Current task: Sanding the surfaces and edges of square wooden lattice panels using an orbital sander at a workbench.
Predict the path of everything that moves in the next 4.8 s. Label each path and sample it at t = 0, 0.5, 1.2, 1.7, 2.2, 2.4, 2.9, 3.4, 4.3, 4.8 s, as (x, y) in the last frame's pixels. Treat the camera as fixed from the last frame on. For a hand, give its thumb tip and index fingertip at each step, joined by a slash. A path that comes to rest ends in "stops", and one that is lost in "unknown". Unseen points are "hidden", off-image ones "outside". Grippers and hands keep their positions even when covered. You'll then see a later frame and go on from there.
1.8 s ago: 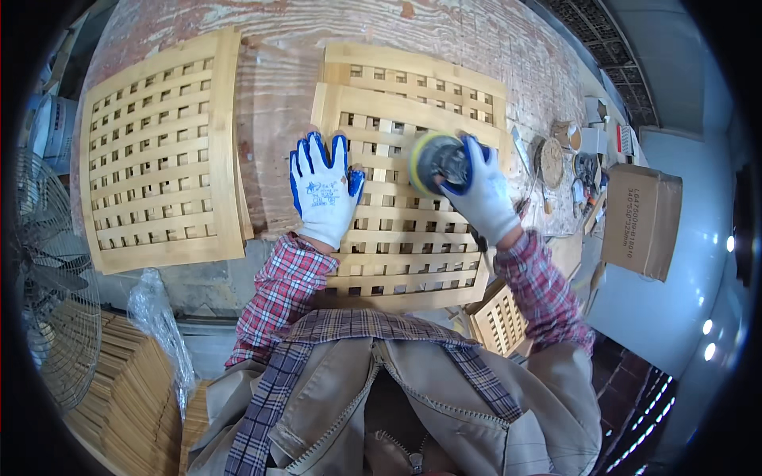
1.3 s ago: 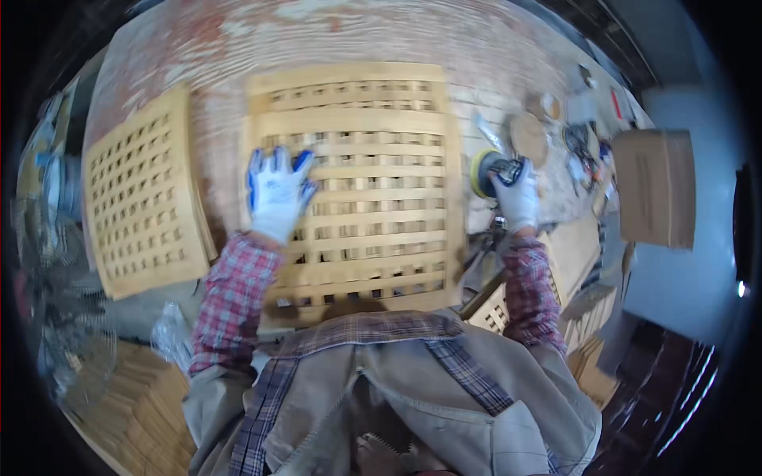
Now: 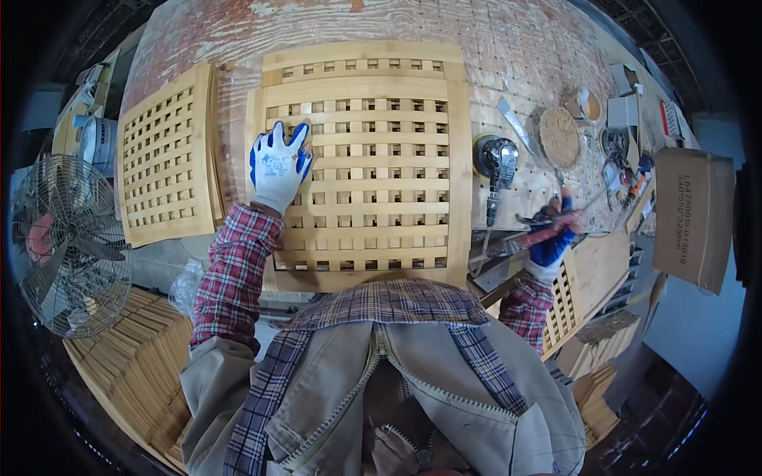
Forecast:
red air blow gun: (567, 221) (417, 249) (415, 126) (537, 163) (522, 167) stops
square wooden lattice panel: (361, 184) (361, 184) (361, 184) (361, 184) (351, 174) (357, 155) (203, 157) (160, 157) stops
square wooden lattice panel: (361, 62) (361, 62) (361, 62) (361, 62) (361, 62) (361, 62) (361, 62) (361, 62) (368, 151) (345, 148)
left hand: (305, 150)/(306, 121) (304, 148)/(304, 121) (305, 146)/(295, 121) (275, 170)/(258, 146) (259, 216)/(247, 211) (257, 193)/(253, 189) (143, 196)/(142, 196) (128, 202)/(118, 204) (277, 224)/(265, 213) (237, 212)/(250, 222)
right hand: (572, 217)/(563, 193) (420, 252)/(407, 245) (401, 158)/(417, 144) (535, 157)/(531, 160) (468, 186)/(491, 172) (470, 200)/(492, 187) (281, 140)/(302, 107) (212, 196)/(219, 169) (459, 213)/(478, 204) (447, 206)/(462, 199)

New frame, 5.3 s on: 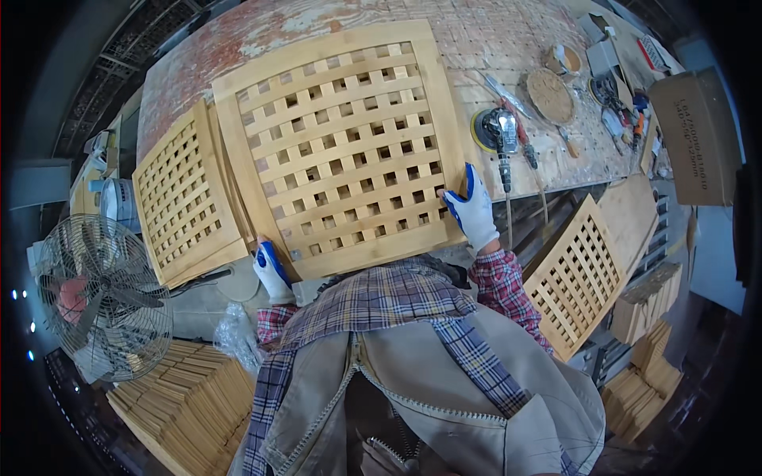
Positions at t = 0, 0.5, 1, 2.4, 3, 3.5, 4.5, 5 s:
square wooden lattice panel: (345, 151) (339, 153) (341, 152) (385, 71) (337, 82) (287, 111) (254, 133) (263, 135)
left hand: (260, 239)/(274, 251) (260, 246)/(277, 260) (257, 246)/(273, 260) (266, 170)/(284, 151) (235, 172)/(252, 154) (198, 201)/(212, 183) (185, 241)/(195, 218) (186, 230)/(198, 210)
right hand: (442, 192)/(469, 165) (446, 194)/(471, 170) (447, 192)/(467, 172) (334, 200)/(319, 222) (377, 161)/(350, 162) (401, 169)/(383, 166) (364, 195)/(360, 182) (364, 194)/(358, 182)

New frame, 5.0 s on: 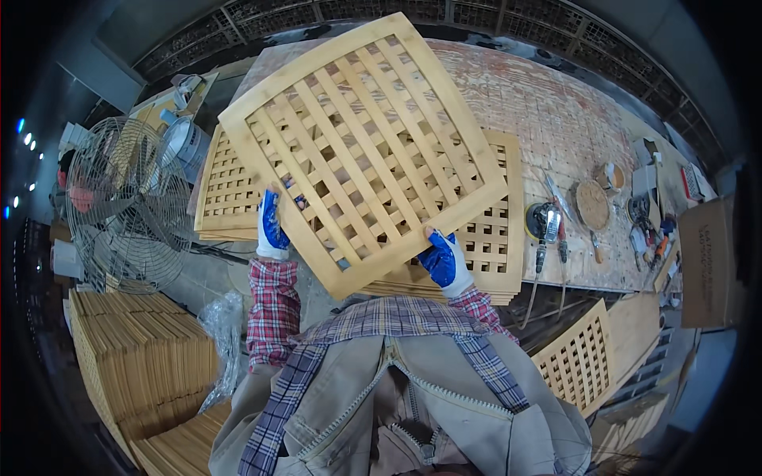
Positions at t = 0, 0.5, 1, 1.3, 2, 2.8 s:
square wooden lattice panel: (361, 152) (358, 152) (349, 151) (343, 154) (342, 154) (348, 153)
left hand: (268, 190)/(283, 181) (267, 183)/(283, 178) (257, 195)/(271, 186) (250, 204)/(266, 195) (249, 211)/(262, 199) (254, 213)/(267, 200)
right hand: (431, 231)/(427, 221) (423, 240)/(418, 235) (412, 249)/(408, 244) (407, 251)/(403, 243) (409, 247)/(405, 240) (414, 243)/(411, 235)

